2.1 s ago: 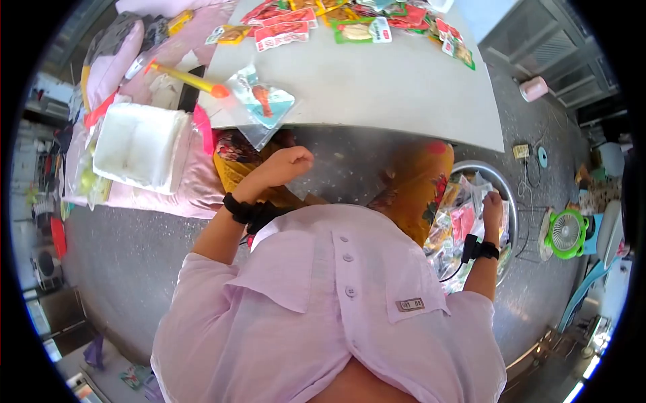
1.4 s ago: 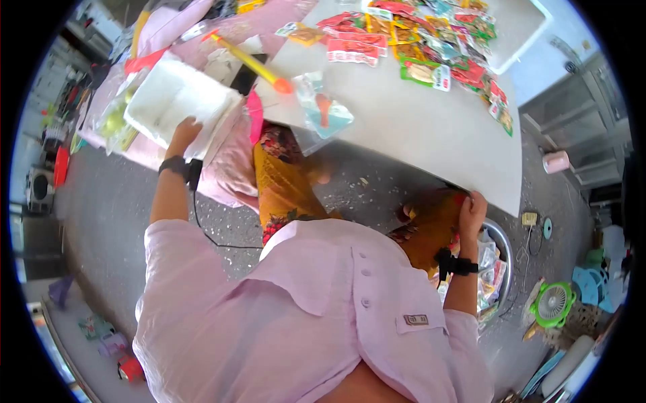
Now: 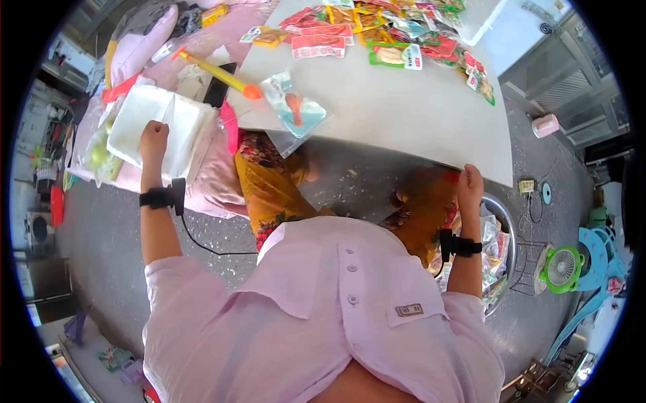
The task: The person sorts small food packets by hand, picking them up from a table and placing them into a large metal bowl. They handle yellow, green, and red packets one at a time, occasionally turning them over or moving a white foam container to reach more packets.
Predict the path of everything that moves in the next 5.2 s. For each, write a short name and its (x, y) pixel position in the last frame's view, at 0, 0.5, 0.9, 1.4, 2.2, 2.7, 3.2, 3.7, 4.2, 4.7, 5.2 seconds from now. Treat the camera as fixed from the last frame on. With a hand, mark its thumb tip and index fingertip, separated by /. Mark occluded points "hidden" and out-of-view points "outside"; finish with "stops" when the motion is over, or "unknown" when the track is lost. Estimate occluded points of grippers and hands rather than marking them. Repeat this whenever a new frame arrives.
green snack packet: (395, 55) (395, 55) (395, 55) (395, 56) (448, 91) stops
clear plastic bag: (168, 119) (307, 98) (359, 96) (349, 90) (352, 90) (350, 92) (348, 92) (349, 95) (381, 107) (359, 75) (361, 108)
yellow snack packet: hidden hidden hidden hidden (392, 43) (380, 35) (399, 52) (422, 103) (419, 119) (419, 119) (439, 128)
yellow snack packet: hidden hidden hidden hidden hidden hidden hidden (416, 82) (420, 95) (437, 110) (427, 107)
yellow snack packet: hidden hidden hidden hidden (372, 33) (372, 33) (371, 42) (386, 85) stops
left hand: (165, 125)/(162, 129) (348, 109)/(336, 110) (364, 110)/(356, 113) (369, 118)/(368, 113) (369, 119)/(367, 116) (368, 118)/(367, 115) (368, 118)/(368, 115) (368, 125)/(366, 122) (369, 114)/(370, 107) (370, 85)/(377, 77) (386, 131)/(383, 124)
right hand: (464, 172)/(466, 166) (389, 112)/(388, 108) (386, 107)/(385, 107) (418, 60)/(424, 59) (455, 78)/(456, 73) (381, 50)/(379, 44) (387, 62)/(386, 60) (411, 125)/(410, 120) (429, 99)/(439, 89) (442, 113)/(442, 109) (443, 140)/(442, 140)

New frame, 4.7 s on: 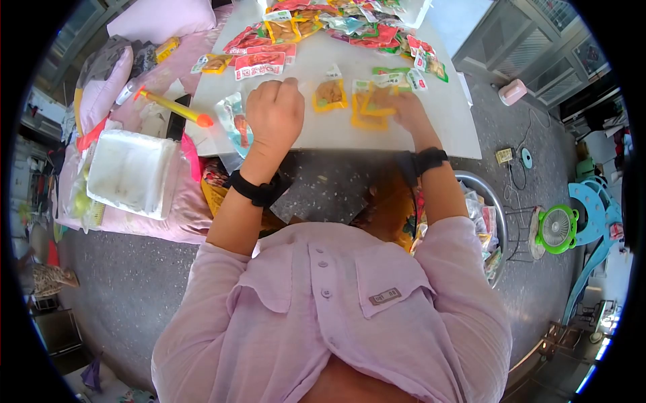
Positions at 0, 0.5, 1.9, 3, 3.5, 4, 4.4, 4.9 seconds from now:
clear plastic bag: (280, 86) (304, 114) (321, 125) (316, 121) (313, 111) (311, 112) (312, 111) (317, 114)
yellow snack packet: (368, 113) (386, 116) (361, 145) (334, 121) (311, 112) stops
yellow snack packet: (383, 99) (368, 98) (368, 98) (368, 98) (368, 98) (365, 99) (374, 108) (370, 127)
left hand: (293, 92)/(296, 83) (332, 131)/(329, 125) (340, 139)/(345, 129) (339, 136)/(341, 130) (337, 137)/(339, 131) (338, 139)/(340, 131) (336, 138)/(338, 133) (340, 142)/(345, 134)
right hand: (389, 101)/(389, 97) (391, 128)/(391, 128) (366, 160)/(362, 154) (357, 133)/(353, 128) (362, 124)/(366, 118) (372, 104)/(385, 98) (364, 120)/(372, 115) (386, 120)/(398, 119)

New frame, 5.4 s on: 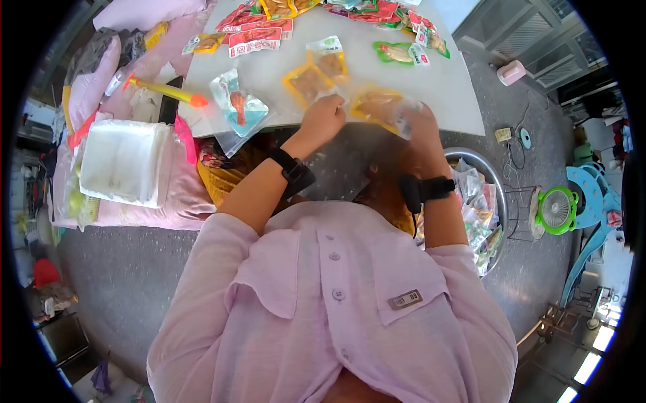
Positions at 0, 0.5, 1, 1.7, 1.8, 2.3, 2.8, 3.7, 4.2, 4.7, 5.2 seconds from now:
yellow snack packet: (386, 111) (386, 113) (325, 106) (316, 103) (309, 99) (304, 98) (298, 93) (299, 94) (303, 97) stops
yellow snack packet: (327, 58) (327, 58) (327, 58) (327, 58) (327, 58) (327, 58) (327, 58) (373, 41) (362, 108) (385, 110) (394, 125)
left hand: (341, 109)/(341, 102) (342, 100)/(341, 97) (363, 109)/(360, 108) (355, 115)/(355, 110) (355, 116)/(355, 110) (348, 116)/(348, 107) (338, 120)/(336, 113) (343, 124)/(338, 113) (359, 114)/(360, 102) (375, 127)/(373, 118) (348, 120)/(343, 118)
right hand: (405, 107)/(404, 100) (408, 115)/(406, 108) (358, 116)/(351, 108) (366, 120)/(356, 107) (366, 113)/(358, 103) (350, 90)/(348, 88) (364, 64)/(371, 63) (388, 49)/(385, 49) (384, 101)/(379, 101) (408, 130)/(403, 122) (414, 137)/(407, 131)

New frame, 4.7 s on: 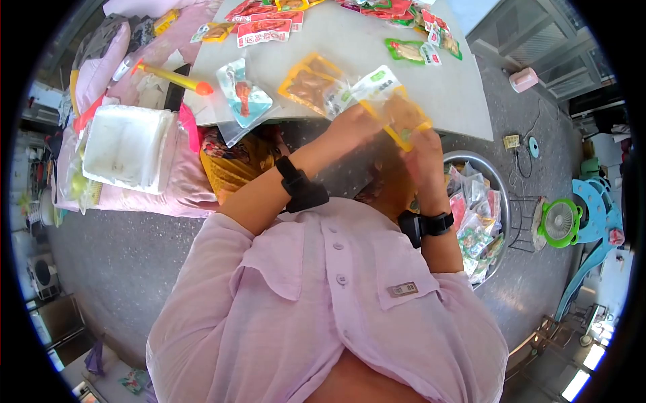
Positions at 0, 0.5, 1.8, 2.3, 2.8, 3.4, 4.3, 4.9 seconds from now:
clear plastic bag: (317, 86) (320, 85) (323, 90) (325, 91) (328, 93) (319, 88) (470, 181) (450, 223)
yellow snack packet: (322, 80) (325, 78) (312, 81) (314, 81) (320, 86) (317, 84) (475, 184) (446, 225)
yellow snack packet: (311, 91) (310, 88) (305, 97) (306, 97) (309, 98) (307, 88) (466, 185) (435, 225)
yellow snack packet: (391, 108) (399, 123) (335, 84) (332, 87) (339, 84) (340, 83) (492, 189) (460, 232)
left hand: (380, 125)/(379, 115) (353, 116)/(348, 113) (360, 115)/(359, 111) (355, 126)/(355, 121) (357, 142)/(362, 114) (341, 115)/(353, 101) (334, 144)/(340, 141) (294, 161)/(294, 161)
right hand: (414, 129)/(409, 121) (420, 137)/(413, 131) (360, 104)/(353, 94) (362, 108)/(357, 105) (361, 108)/(357, 108) (383, 110)/(390, 95) (505, 176)/(506, 173) (481, 234)/(480, 235)

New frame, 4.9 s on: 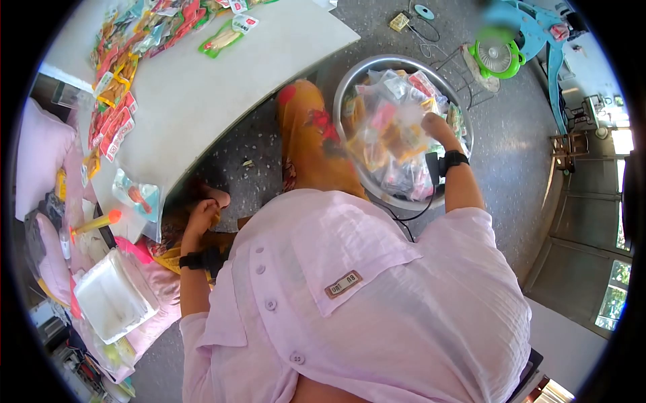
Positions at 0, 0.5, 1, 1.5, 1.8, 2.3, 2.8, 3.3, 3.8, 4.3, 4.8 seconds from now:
clear plastic bag: (389, 136) (390, 122) hidden hidden hidden hidden hidden hidden hidden hidden hidden
clear plastic bag: hidden hidden hidden hidden hidden (101, 289) (125, 194) (148, 145) stops
red snack packet: (189, 19) (189, 19) (189, 19) (189, 19) (189, 19) (189, 19) (189, 19) (189, 19) (189, 19) (177, 55) (186, 89)
red snack packet: hidden hidden hidden hidden hidden hidden hidden hidden (176, 37) (167, 83) (179, 113)
left hand: (214, 205)/(217, 204) (213, 206)/(215, 206) (171, 227)/(171, 218) (110, 288)/(107, 287) (123, 286)/(124, 286) (101, 292)/(97, 290) (146, 169)/(139, 162) (171, 150)/(162, 139) (171, 147)/(167, 139) stops
right hand: (423, 123)/(424, 124) (439, 96)/(439, 97) (334, 66)/(333, 63) (286, 101)/(282, 91) (284, 102)/(279, 97) (278, 89)/(275, 84) (153, 142)/(158, 130) (170, 120)/(171, 117) (204, 20)/(202, 13) (194, 51)/(192, 49) (210, 2)/outside

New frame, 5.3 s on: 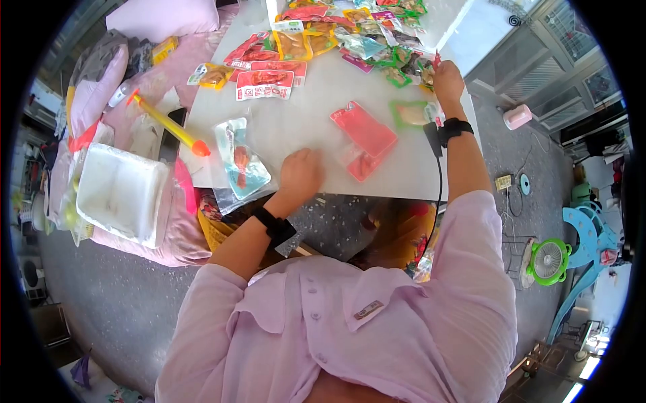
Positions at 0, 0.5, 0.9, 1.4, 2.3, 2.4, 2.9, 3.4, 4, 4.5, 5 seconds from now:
clear plastic bag: (295, 138) (298, 143) (304, 151) (302, 153) (315, 165) (316, 163) (313, 161) (303, 163) (303, 163) (300, 177) (300, 177)
red snack packet: (437, 62) (413, 117) (375, 177) (367, 180) (330, 173) (327, 166) (315, 163) (303, 163) (302, 164) (299, 174) (299, 174)
red snack packet: (363, 129) (363, 129) (363, 129) (363, 129) (363, 129) (363, 129) (363, 129) (363, 129) (362, 128) (358, 181) (360, 246)
left hand: (319, 167)/(317, 160) (320, 167)/(321, 156) (332, 174)/(331, 171) (327, 174)/(326, 163) (339, 189)/(343, 177) (341, 191)/(345, 177) (334, 197)/(337, 186) (328, 199)/(331, 189) (330, 197)/(327, 194) (356, 194)/(360, 178) (349, 247)/(362, 229)
right hand: (439, 66)/(439, 66) (449, 130)/(442, 124) (411, 179)/(406, 175) (399, 186)/(397, 179) (359, 191)/(356, 190) (353, 187)/(352, 186) (341, 180)/(337, 182) (360, 170)/(357, 165) (387, 138)/(387, 134) (391, 199)/(387, 193) (389, 230)/(381, 222)

